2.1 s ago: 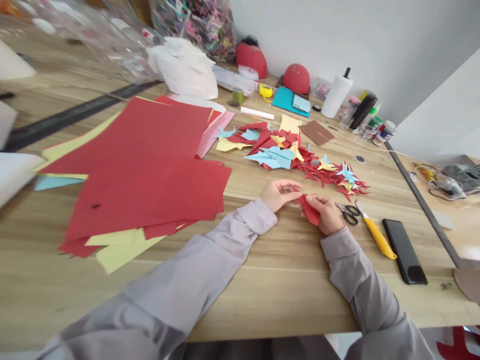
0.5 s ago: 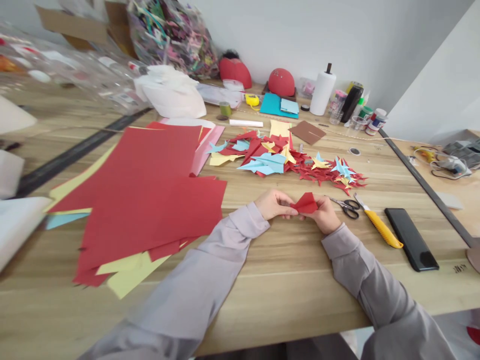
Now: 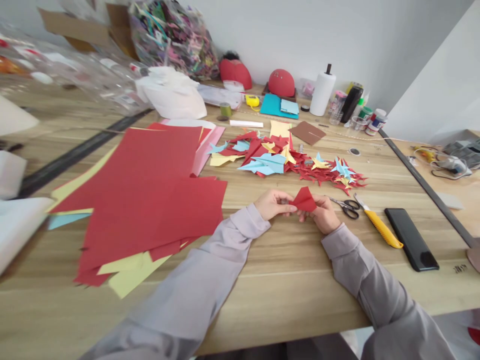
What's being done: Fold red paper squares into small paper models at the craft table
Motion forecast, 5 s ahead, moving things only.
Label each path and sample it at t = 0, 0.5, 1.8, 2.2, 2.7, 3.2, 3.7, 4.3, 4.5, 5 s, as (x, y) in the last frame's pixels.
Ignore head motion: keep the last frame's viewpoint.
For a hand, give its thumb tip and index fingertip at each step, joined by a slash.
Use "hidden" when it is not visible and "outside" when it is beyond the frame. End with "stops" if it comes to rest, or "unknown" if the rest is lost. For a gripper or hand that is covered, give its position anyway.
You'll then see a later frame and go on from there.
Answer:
small folded red paper model: (304, 200) (304, 196) (306, 203) (304, 202) (305, 197) (307, 197) (305, 198) (303, 197) (302, 194) (300, 190)
left hand: (301, 212)/(299, 207) (302, 208)/(297, 207) (302, 215)/(297, 212) (301, 213)/(298, 211) (304, 208)/(298, 208) (304, 208)/(298, 209) (304, 209)/(298, 209) (304, 208)/(297, 200) (286, 184)/(288, 181) (300, 197)/(297, 191)
right hand: (302, 207)/(299, 209) (299, 206)/(299, 206) (298, 211)/(298, 210) (302, 206)/(299, 211) (295, 204)/(299, 208) (296, 202)/(298, 205) (307, 191)/(300, 203) (301, 196)/(299, 203) (309, 189)/(304, 198) (306, 192)/(303, 196)

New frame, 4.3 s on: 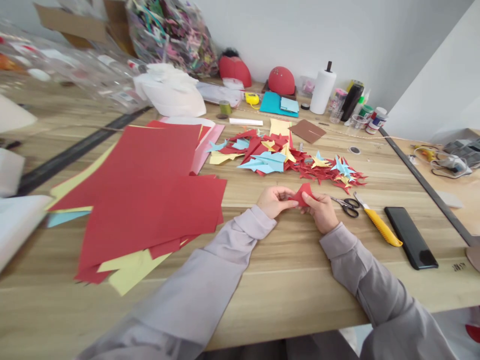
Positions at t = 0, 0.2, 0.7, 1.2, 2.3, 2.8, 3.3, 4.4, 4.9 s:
small folded red paper model: (303, 195) (302, 192) (300, 189) (307, 197) (310, 188) (296, 188) (287, 194) stops
left hand: (304, 206)/(297, 198) (286, 182)/(288, 180) (300, 196)/(297, 190) (300, 201)/(293, 194) (283, 181)/(288, 173) (296, 191)/(298, 183) (300, 197)/(297, 190) (300, 200)/(296, 194) (301, 198)/(296, 196)
right hand: (301, 194)/(298, 201) (309, 187)/(304, 196) (306, 190)/(303, 195) (297, 198)/(298, 203) (318, 183)/(316, 191) (296, 202)/(296, 198) (301, 196)/(306, 188) (298, 199)/(298, 194) (300, 200)/(300, 195)

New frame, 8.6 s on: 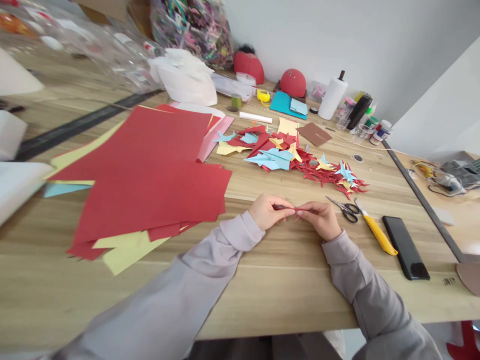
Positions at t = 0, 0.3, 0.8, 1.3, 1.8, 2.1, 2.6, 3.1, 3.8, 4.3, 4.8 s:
small folded red paper model: (291, 208) (291, 208) (289, 209) (281, 221) (279, 223) (278, 224) (292, 209) stops
left hand: (298, 212)/(296, 213) (296, 211)/(295, 214) (292, 211)/(294, 214) (296, 212)/(297, 210) (297, 212)/(297, 215) (295, 212)/(295, 218) (291, 211)/(289, 215) (287, 214)/(285, 217) stops

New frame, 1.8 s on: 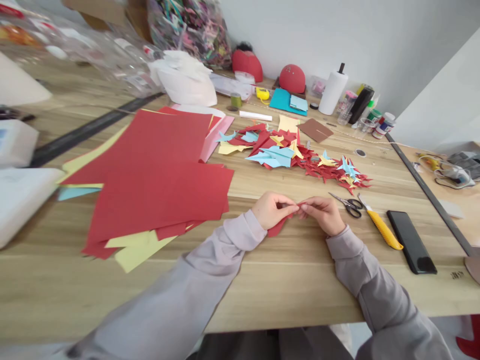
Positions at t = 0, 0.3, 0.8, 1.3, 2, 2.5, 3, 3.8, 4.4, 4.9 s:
small folded red paper model: (282, 220) (281, 221) (294, 206) (294, 206) (292, 206) (293, 207) (294, 209) (293, 207) (287, 203) (290, 207)
left hand: (300, 208)/(299, 212) (297, 208)/(298, 214) (293, 208)/(292, 212) (290, 210)/(288, 213) (290, 209)/(286, 213) (290, 210)/(287, 212) (291, 209)/(287, 212) (293, 207)/(290, 207) (293, 206)/(293, 201) (294, 207)/(296, 209)

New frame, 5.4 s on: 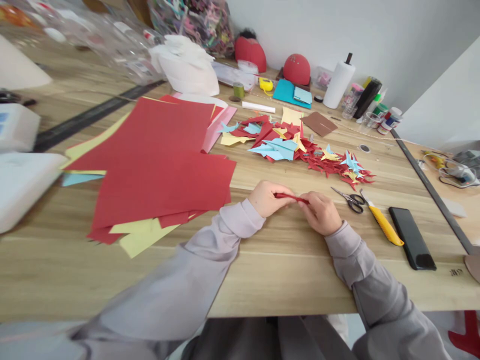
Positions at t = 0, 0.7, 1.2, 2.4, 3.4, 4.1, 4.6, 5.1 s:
left hand: (296, 199)/(298, 199) (294, 207)/(302, 191) (296, 202)/(299, 197) (302, 203)/(297, 195) (301, 192)/(296, 193) (302, 196)/(297, 191) (303, 201)/(295, 191) (299, 192)/(293, 182)

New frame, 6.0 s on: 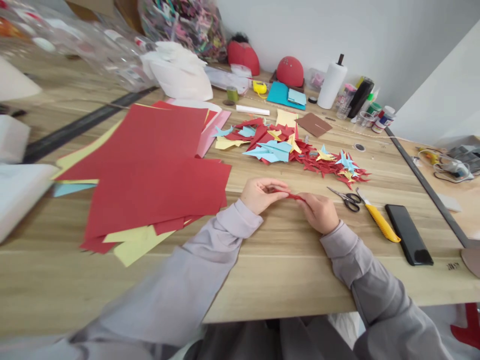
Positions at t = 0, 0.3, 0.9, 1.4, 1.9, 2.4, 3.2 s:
left hand: (294, 196)/(289, 188) (294, 202)/(293, 194) (295, 203)/(295, 196) (297, 204)/(298, 204) (292, 201)/(295, 203) (291, 198)/(294, 198) (293, 200)/(296, 203)

